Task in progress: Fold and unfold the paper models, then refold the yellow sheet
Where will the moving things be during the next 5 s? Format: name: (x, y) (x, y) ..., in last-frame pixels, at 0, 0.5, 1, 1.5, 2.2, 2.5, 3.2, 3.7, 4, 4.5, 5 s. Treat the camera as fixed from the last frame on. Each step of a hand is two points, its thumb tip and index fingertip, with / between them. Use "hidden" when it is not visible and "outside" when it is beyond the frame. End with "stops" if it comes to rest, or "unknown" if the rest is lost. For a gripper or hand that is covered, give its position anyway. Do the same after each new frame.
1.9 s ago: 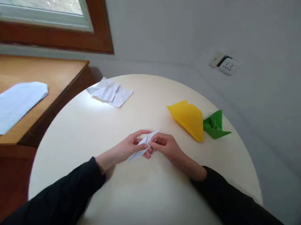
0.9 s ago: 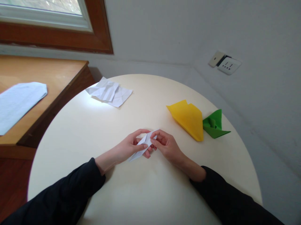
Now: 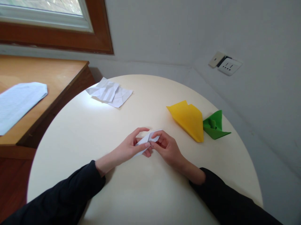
white diamond-shaped origami model: (147, 141) (149, 136) (147, 134) (148, 135) (154, 142) (156, 146) (154, 150) (152, 150) (153, 148) (152, 139) (151, 139)
left hand: (152, 143)/(151, 132) (149, 141)/(145, 137) (147, 136)/(141, 137) (149, 138)/(144, 139) (147, 143)/(150, 142) (146, 144)/(152, 145) (147, 146)/(154, 146) (148, 147)/(153, 147) (148, 147)/(153, 147) (148, 147)/(151, 145) (148, 140)/(146, 143)
right hand: (150, 143)/(153, 139) (151, 142)/(155, 144) (151, 143)/(155, 137) (150, 143)/(150, 145) (152, 145)/(152, 140) (153, 147)/(155, 147) (156, 147)/(156, 150) (156, 146)/(155, 149) (155, 149)/(154, 150) (154, 145)/(157, 144) (154, 141)/(159, 138)

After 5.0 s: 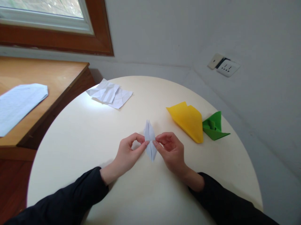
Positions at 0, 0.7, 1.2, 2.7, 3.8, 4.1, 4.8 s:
white diamond-shaped origami model: (150, 141) (151, 146) (151, 144) (149, 149) (145, 149) stops
left hand: (148, 141)/(145, 144) (150, 144)/(145, 137) (155, 145)/(148, 145) (154, 149)/(152, 148) (146, 151)/(147, 149) (146, 150)/(146, 148) (148, 149)/(147, 147)
right hand: (154, 142)/(158, 139) (151, 141)/(156, 132) (150, 141)/(155, 139) (163, 134)/(161, 128) (162, 141)/(164, 140) (166, 134)/(166, 134) (159, 137)/(161, 144)

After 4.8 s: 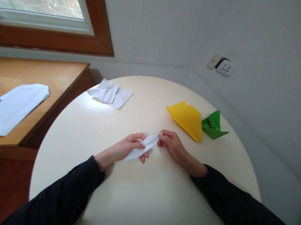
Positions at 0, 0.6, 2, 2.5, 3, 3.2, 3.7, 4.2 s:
white diamond-shaped origami model: (144, 146) (145, 142) (147, 140) (149, 140) stops
left hand: (148, 147)/(146, 145) (148, 143)/(147, 141) (145, 135)/(143, 128) (147, 138)/(147, 136) stops
right hand: (158, 136)/(160, 143) (163, 130)/(165, 140) (152, 144)/(148, 139) (153, 141)/(150, 137) (153, 142)/(149, 136) (153, 142)/(149, 137) (153, 140)/(148, 136) (154, 140)/(148, 136)

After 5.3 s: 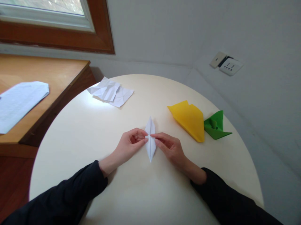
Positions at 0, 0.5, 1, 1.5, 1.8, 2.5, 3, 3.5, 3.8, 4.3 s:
right hand: (155, 141)/(150, 138) (153, 141)/(157, 135) (153, 142)/(157, 135) (153, 143)/(155, 138) (154, 143)/(154, 139) (152, 141)/(151, 140) (152, 143)/(158, 143) (151, 142)/(157, 142) (151, 142)/(157, 144) (150, 139)/(151, 139)

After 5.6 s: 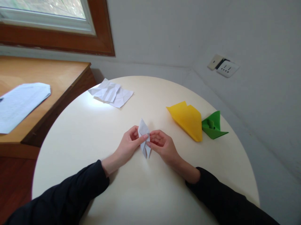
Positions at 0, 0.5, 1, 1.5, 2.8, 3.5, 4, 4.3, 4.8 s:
white diamond-shaped origami model: (145, 138) (148, 135) (152, 144) (148, 140) (148, 136) (149, 139) stops
left hand: (149, 135)/(144, 134) (147, 134)/(145, 136) (152, 141)/(147, 145) (148, 136)/(145, 140) (146, 133)/(142, 137) (147, 135)/(141, 133) (152, 139)/(145, 141) (148, 135)/(141, 140) (147, 135)/(141, 126)
right hand: (146, 143)/(150, 137) (151, 138)/(154, 131) (152, 137)/(151, 132) (153, 140)/(151, 135) (153, 136)/(152, 134) (149, 139)/(153, 141) (148, 139)/(156, 143) (150, 136)/(152, 139) (151, 137)/(151, 124)

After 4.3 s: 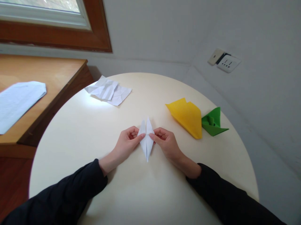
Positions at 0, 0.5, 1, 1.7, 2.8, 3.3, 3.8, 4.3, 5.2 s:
white diamond-shaped origami model: (147, 137) (147, 137) (146, 141) (149, 144) (142, 134) (141, 132) (141, 133) (142, 134) (143, 131)
left hand: (146, 133)/(140, 138) (145, 133)/(139, 124) (149, 139)/(147, 137) (152, 146)/(148, 140) (137, 131)/(135, 126) (137, 131)/(135, 126) (137, 132)/(135, 127) (138, 131)/(135, 127) (141, 130)/(136, 127)
right hand: (149, 134)/(151, 137) (150, 135)/(150, 122) (148, 138)/(144, 132) (150, 134)/(152, 126) (150, 142)/(149, 132) (153, 134)/(151, 129) (155, 135)/(158, 134) (154, 132)/(158, 135) (150, 140)/(148, 128)

